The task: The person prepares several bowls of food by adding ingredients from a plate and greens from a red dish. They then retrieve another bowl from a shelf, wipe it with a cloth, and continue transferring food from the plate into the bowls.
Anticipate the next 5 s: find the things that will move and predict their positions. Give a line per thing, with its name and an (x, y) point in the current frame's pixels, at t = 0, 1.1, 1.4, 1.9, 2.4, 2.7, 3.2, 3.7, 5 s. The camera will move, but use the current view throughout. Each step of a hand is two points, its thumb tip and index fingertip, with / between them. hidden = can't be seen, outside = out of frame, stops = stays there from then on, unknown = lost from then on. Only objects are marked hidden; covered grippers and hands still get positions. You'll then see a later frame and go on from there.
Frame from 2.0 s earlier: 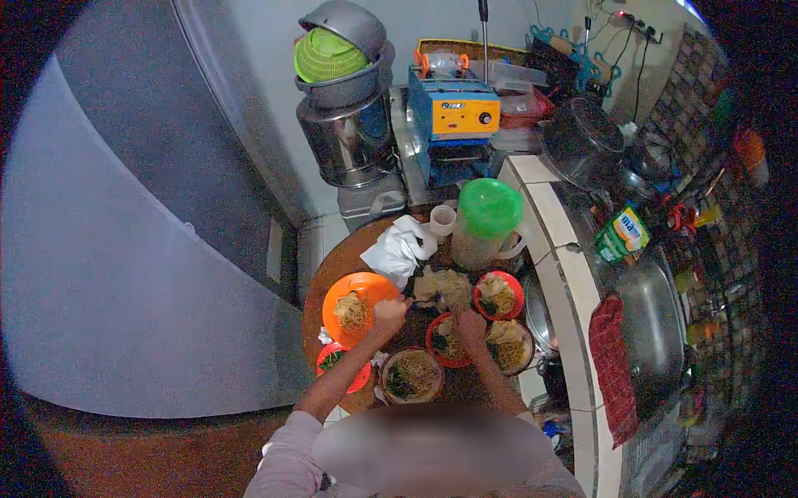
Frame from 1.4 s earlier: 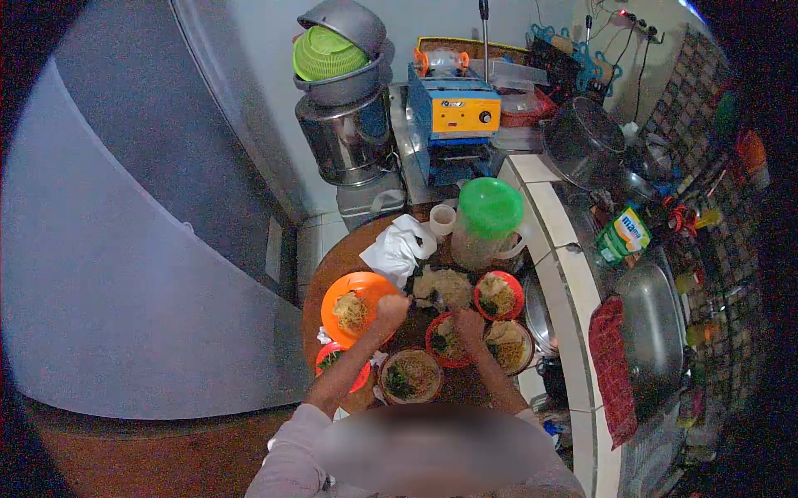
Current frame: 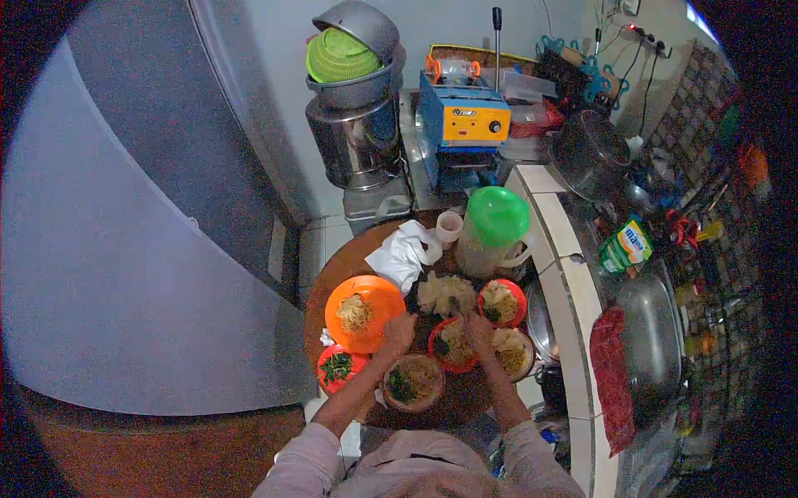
metal spoon: (418, 312) (417, 314) (402, 334) (400, 381) (411, 388) (411, 387) (411, 385) (415, 387) (418, 304)
metal spoon: (458, 309) (456, 318) (452, 324) (440, 363) (440, 371) (436, 374) (432, 374) (439, 373) (447, 300)
left hand: (411, 326)/(414, 321) (410, 325)/(412, 322) (395, 340)/(398, 333) (390, 391)/(389, 388) (404, 399)/(405, 393) (399, 394)/(397, 391) (401, 394)/(397, 392) (408, 395)/(400, 394) (411, 315)/(411, 311)
right hand: (467, 317)/(473, 317) (468, 320)/(463, 318) (466, 330)/(464, 330) (444, 361)/(449, 357) (447, 367)/(461, 364) (445, 370)/(456, 371) (442, 377)/(448, 382) (451, 371)/(457, 371) (462, 316)/(460, 309)

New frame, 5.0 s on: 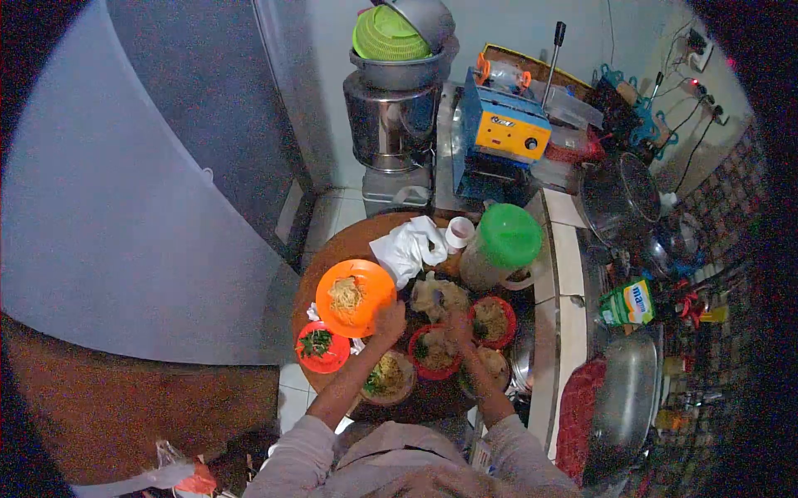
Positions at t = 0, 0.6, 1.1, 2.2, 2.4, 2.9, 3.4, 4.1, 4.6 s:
metal spoon: (409, 303) (404, 307) (401, 307) hidden hidden (366, 386) (379, 382) stops
metal spoon: (441, 303) (439, 303) (434, 303) (425, 347) (408, 362) (393, 364) (392, 364) (412, 366) (403, 368)
pale wonton piece: hidden hidden hidden (408, 334) (390, 355) (378, 362) stops
left hand: (399, 312)/(400, 308) (394, 319)/(393, 314) (392, 320)/(394, 314) (370, 369)/(375, 355) (361, 389)/(364, 378) (365, 401)/(362, 391) (379, 395)/(378, 388) stops
right hand: (451, 322)/(451, 314) (442, 316)/(446, 311) (438, 314)/(441, 312) (441, 349)/(438, 342) (422, 363)/(423, 353) (405, 369)/(403, 366) (401, 371)/(396, 363) (424, 373)/(427, 364) (415, 373)/(418, 369)

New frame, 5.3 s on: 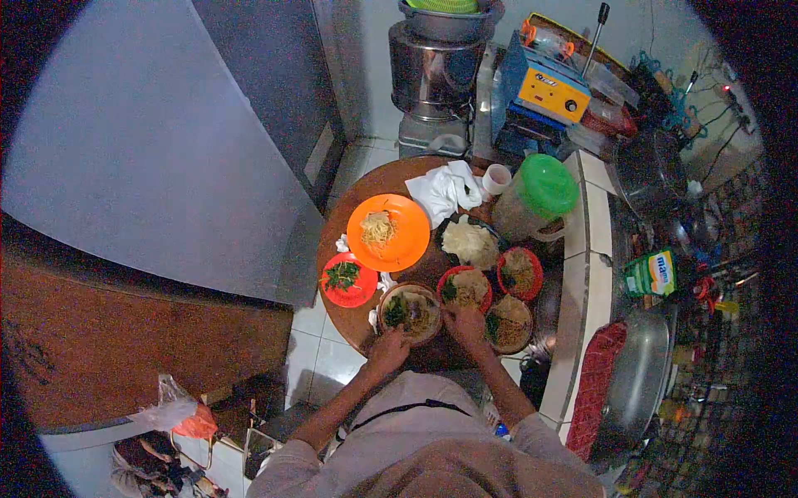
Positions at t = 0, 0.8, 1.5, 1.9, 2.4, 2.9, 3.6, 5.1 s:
metal spoon: (407, 319) (408, 317) (407, 317) (403, 317) (411, 311) (440, 262) (444, 243) (439, 256)
metal spoon: (434, 305) (432, 304) (432, 303) (440, 305) (457, 297) (477, 239) (475, 239) (474, 246)
left hand: (412, 339)/(403, 325) (411, 333)/(402, 322) (411, 330)/(403, 322) (404, 328)/(394, 322) (413, 323)/(406, 311) (433, 273)/(433, 265) (437, 256)/(437, 250) (431, 266)/(432, 264)
right hand: (443, 313)/(446, 305) (442, 310)/(446, 303) (449, 303)/(450, 297) (449, 310)/(451, 304) (459, 303)/(462, 298) (489, 271)/(491, 264) (493, 260)/(496, 249) (481, 258)/(483, 252)

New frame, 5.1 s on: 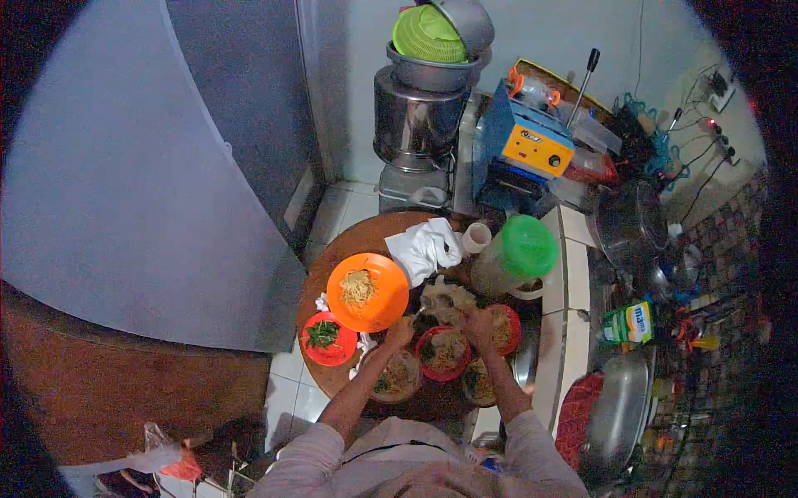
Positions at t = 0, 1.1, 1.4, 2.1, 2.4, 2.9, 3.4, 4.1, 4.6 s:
metal spoon: (418, 314) (417, 311) (414, 314) (390, 371) (392, 377) (388, 382) (386, 385) (384, 389) (381, 393)
metal spoon: (453, 308) (440, 310) (448, 314) (422, 368) (426, 378) stops
pale wonton piece: hidden (429, 297) (433, 300) (404, 355) (406, 367) stops
left hand: (410, 324)/(411, 322) (412, 324)/(415, 317) (405, 322)/(409, 314) (380, 385)/(383, 376) (379, 394)/(382, 383) (378, 396)/(380, 386) (376, 398)/(380, 388) (371, 404)/(374, 396) (369, 405)/(372, 397)
right hand: (460, 319)/(462, 314) (454, 331)/(458, 326) (462, 328)/(462, 318) (438, 382)/(436, 371) (436, 392)/(434, 380) (440, 393)/(440, 385) (430, 389)/(426, 386) (435, 391)/(433, 388) (434, 391)/(433, 388)

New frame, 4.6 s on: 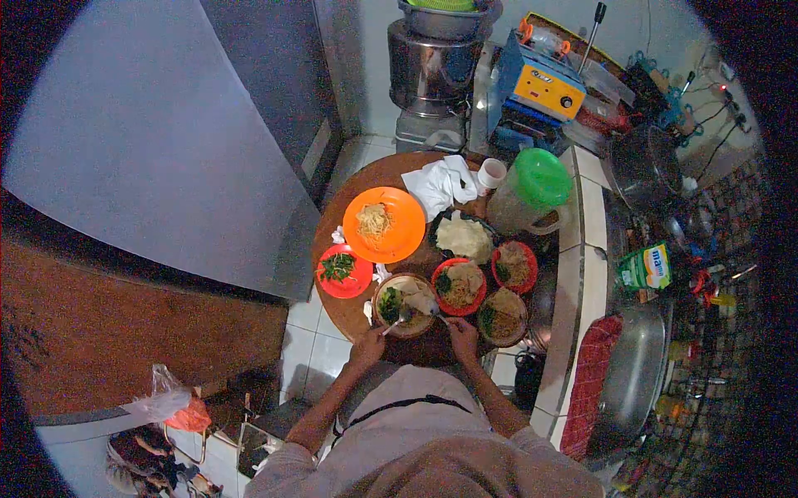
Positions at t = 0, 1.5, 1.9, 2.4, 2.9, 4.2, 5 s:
metal spoon: (395, 324) (398, 315) (397, 315) (400, 317) (404, 315) (367, 289) (371, 299)
metal spoon: (436, 314) (435, 310) (433, 310) (433, 309) (436, 303) (425, 306) (424, 324)
left hand: (382, 337)/(386, 328) (385, 331)/(387, 322) (384, 329)/(386, 320) (388, 330)/(390, 322) (394, 328)/(396, 319) (357, 310)/(356, 310) (360, 316)/(357, 315)
right hand: (450, 324)/(449, 322) (449, 322)/(447, 316) (444, 321)/(444, 314) (446, 321)/(445, 313) (448, 316)/(448, 308) (436, 315)/(435, 307) (441, 329)/(442, 325)

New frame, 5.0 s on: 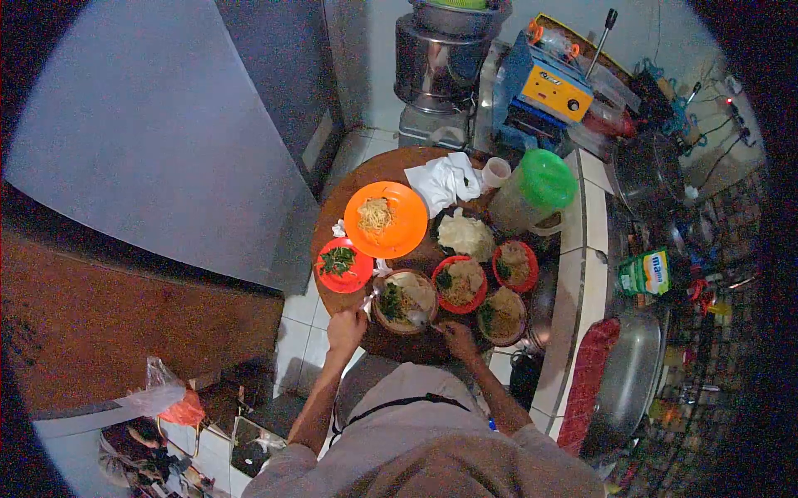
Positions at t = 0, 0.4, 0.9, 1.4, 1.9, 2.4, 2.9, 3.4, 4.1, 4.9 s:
brown bowl of noodles and greens: (405, 301) (405, 301) (405, 301) (405, 301) (405, 303) (408, 312) (433, 340) (445, 338) stops
metal spoon: (372, 295) (368, 287) (368, 278) (374, 280) (373, 288) (371, 303) hidden hidden (387, 292) (374, 236)
metal spoon: (424, 321) (431, 295) (422, 267) (442, 301) (439, 313) hidden hidden hidden (473, 340) (396, 241)
left hand: (361, 312)/(357, 311) (360, 307)/(355, 308) (358, 294)/(352, 293) (371, 293)/(370, 293) (376, 301)/(369, 300) (377, 316)/(369, 313) (405, 344)/(398, 337) (422, 350)/(412, 342) (385, 303)/(386, 297) (362, 259)/(363, 242)
right hand: (441, 327)/(442, 323) (449, 306)/(450, 303) (438, 287)/(441, 285) (444, 311)/(446, 309) (436, 312)/(443, 307) (435, 324)/(438, 324) (458, 349)/(459, 348) (473, 345)/(474, 346) (473, 358)/(486, 349) (386, 262)/(399, 245)

